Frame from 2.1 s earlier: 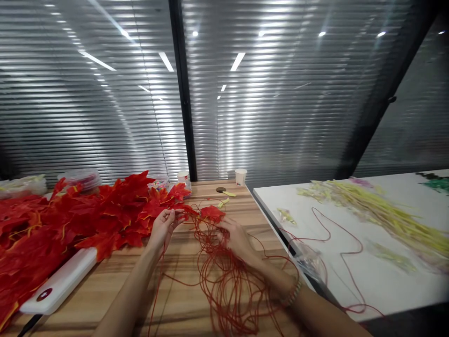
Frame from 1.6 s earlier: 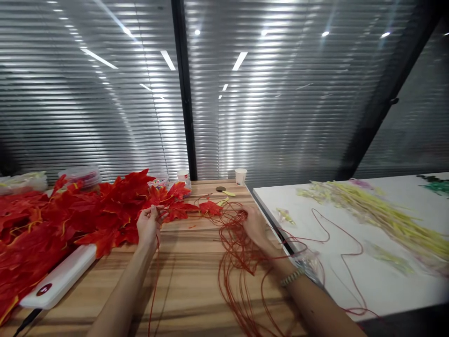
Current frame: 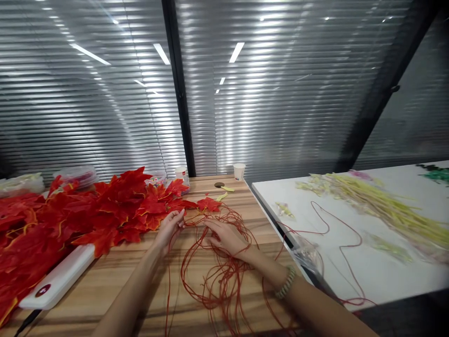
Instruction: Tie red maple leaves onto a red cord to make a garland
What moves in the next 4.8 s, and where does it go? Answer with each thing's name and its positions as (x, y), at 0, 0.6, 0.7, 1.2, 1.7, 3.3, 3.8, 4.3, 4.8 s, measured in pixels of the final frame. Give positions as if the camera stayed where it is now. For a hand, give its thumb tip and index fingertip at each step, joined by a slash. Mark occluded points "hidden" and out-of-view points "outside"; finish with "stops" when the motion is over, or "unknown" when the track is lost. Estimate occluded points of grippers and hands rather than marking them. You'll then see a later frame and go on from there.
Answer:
tangled red cord: (223, 260) (224, 258) (224, 257) (225, 254) (233, 239) (235, 239) (231, 234) (229, 232) (235, 234)
left hand: (185, 212)/(182, 217) (180, 215)/(184, 211) (185, 218)/(187, 214) (197, 241)/(196, 234) (191, 228)/(190, 230) (182, 223)/(179, 228) (178, 218)/(175, 222) (180, 213)/(176, 220) (188, 217)/(185, 223)
right hand: (211, 237)/(202, 223) (228, 228)/(213, 221) (229, 227)/(215, 221) (230, 215)/(221, 206) (267, 185)/(265, 182) (364, 210)/(369, 219) (394, 188)/(394, 191) (375, 210)/(358, 207) (331, 222)/(324, 224)

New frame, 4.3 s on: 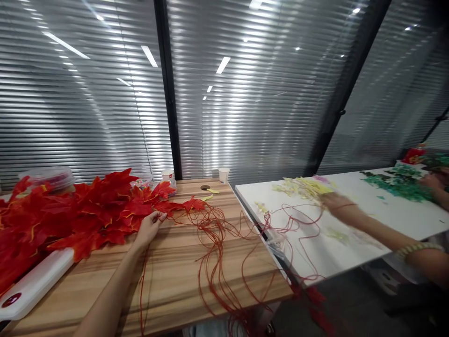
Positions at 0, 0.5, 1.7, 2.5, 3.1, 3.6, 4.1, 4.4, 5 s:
tangled red cord: (213, 230) (219, 230) (226, 229) stops
left hand: (167, 214)/(163, 221) (175, 217)/(172, 222) (184, 222)/(185, 227) (183, 219)/(182, 225) (190, 229)/(190, 224) (190, 227)/(191, 223) (186, 225)/(185, 222) (190, 228)/(187, 223) (180, 218)/(177, 221)
right hand: (327, 206)/(316, 204) (294, 215)/(290, 217) (193, 223)/(189, 224) (189, 228)/(187, 228) (194, 226)/(190, 225) stops

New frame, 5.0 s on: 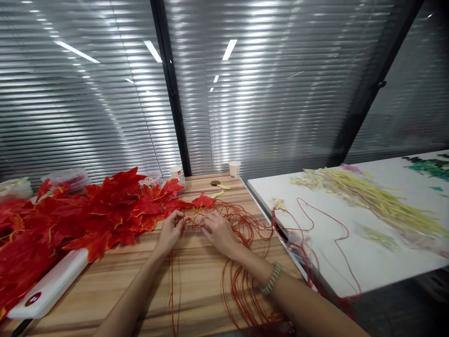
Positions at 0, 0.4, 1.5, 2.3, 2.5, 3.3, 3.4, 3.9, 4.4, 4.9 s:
tangled red cord: (240, 230) (241, 230) (236, 226) (231, 232) (230, 236) (229, 241) stops
left hand: (189, 218)/(186, 221) (180, 212)/(178, 214) (182, 218)/(188, 215) (200, 234)/(199, 223) (198, 229)/(200, 224) (196, 227)/(199, 226) (198, 228)/(201, 226) (196, 229)/(201, 228) (193, 229)/(197, 229) (195, 231)/(197, 233)
right hand: (202, 227)/(199, 229) (205, 223)/(207, 225) (212, 220)/(210, 222) (206, 226)/(204, 230) (204, 228)/(204, 231) (203, 228)/(202, 231) (202, 229)/(202, 231) (200, 231)/(199, 232) stops

